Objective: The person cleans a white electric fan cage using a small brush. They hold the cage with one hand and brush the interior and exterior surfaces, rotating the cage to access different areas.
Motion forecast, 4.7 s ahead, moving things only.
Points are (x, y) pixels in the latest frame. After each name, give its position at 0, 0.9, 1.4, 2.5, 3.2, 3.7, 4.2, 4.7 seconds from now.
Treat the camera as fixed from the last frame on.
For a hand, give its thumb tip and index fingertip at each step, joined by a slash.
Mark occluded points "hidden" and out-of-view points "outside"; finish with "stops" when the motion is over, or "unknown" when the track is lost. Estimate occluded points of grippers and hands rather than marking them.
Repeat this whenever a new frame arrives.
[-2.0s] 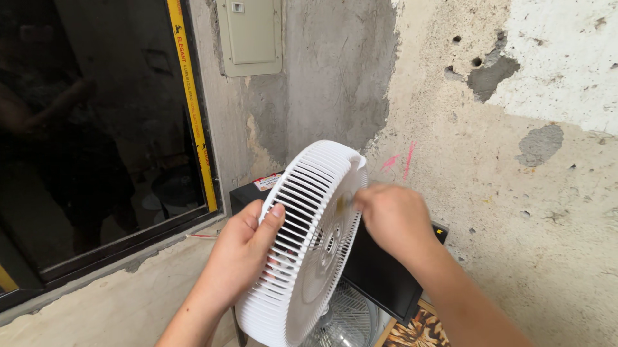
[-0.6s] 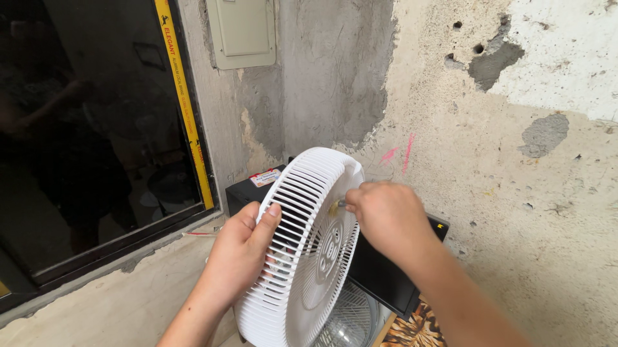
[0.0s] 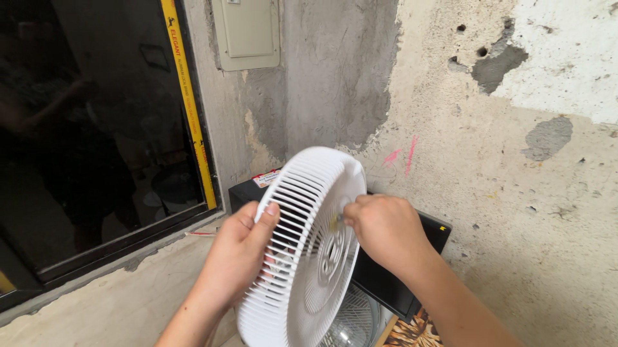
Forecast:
white plastic fan cage: (302, 248) (300, 245) (307, 248) (317, 240) (310, 240) (309, 238) (311, 233) (309, 225)
small yellow-handled brush: (343, 219) (338, 215) (360, 199) (357, 205) (336, 209) (335, 210) (358, 204) (349, 213)
left hand: (272, 206)/(282, 228) (273, 203)/(281, 224) (266, 204)/(274, 229) (257, 203)/(277, 215) (265, 205)/(283, 216) (272, 211)/(286, 225) (275, 212)/(290, 223) (279, 210)/(290, 222)
right hand: (347, 220)/(350, 220) (350, 219)/(344, 221) (364, 206)/(366, 203) (363, 210)/(361, 206) (344, 216)/(346, 214) (343, 213)/(344, 210) (362, 201)/(365, 201) (351, 209)/(352, 216)

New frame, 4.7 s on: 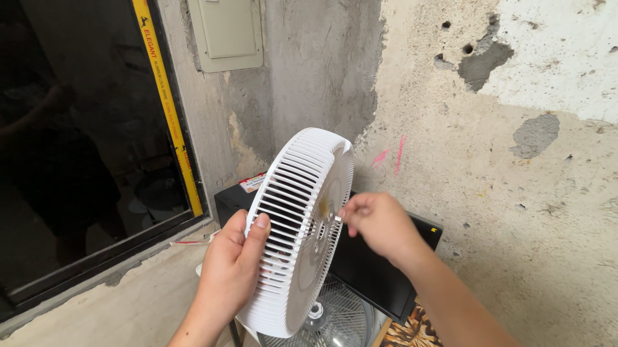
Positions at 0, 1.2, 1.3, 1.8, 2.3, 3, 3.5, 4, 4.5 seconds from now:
white plastic fan cage: (295, 232) (298, 233) (296, 227) (296, 235) (291, 241) (298, 243) (299, 227) (310, 206) (302, 206)
small yellow-handled brush: (337, 218) (343, 206) (336, 213) (336, 215) (405, 239) (410, 239) (357, 257) (300, 254) (325, 245)
left hand: (264, 219)/(276, 230) (270, 213)/(273, 231) (269, 214)/(275, 227) (271, 216)/(276, 231) (200, 235)/(223, 231) (213, 247)/(193, 231) (201, 235)/(202, 228) (218, 246)/(212, 233) (226, 243)/(208, 233)
right hand: (339, 214)/(339, 221) (346, 206)/(351, 217) (342, 207)/(350, 212) (341, 214)/(342, 214) (379, 240)/(387, 244) (387, 241)/(385, 235) (365, 267)/(363, 254) (315, 274)/(306, 253) (337, 259)/(334, 252)

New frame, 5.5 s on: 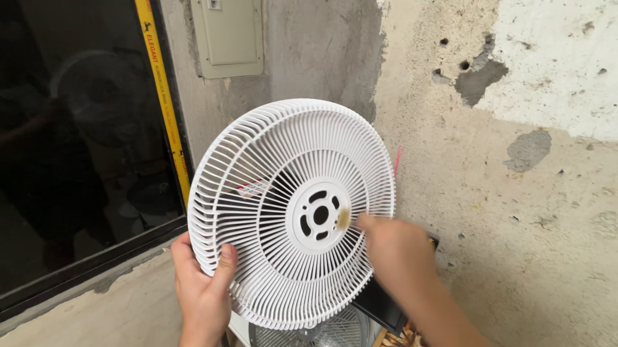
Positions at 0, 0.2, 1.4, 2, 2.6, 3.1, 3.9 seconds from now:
white plastic fan cage: (295, 213) (299, 210) (291, 215) (307, 217) (309, 216) (301, 215) (296, 261)
small yellow-handled brush: (355, 223) (359, 203) (404, 194) (357, 224) (316, 246) (303, 268) (391, 267)
left hand: (228, 244)/(207, 233) (229, 243)/(209, 232) (219, 248)/(201, 233) (261, 266)/(215, 233) (279, 265)/(227, 231) (286, 262)/(241, 234) (274, 299)/(250, 257)
right hand: (371, 231)/(361, 228) (371, 215)/(367, 212) (416, 214)/(412, 195) (374, 230)/(370, 228) (347, 249)/(335, 241) (332, 284)/(320, 278) (374, 282)/(372, 275)

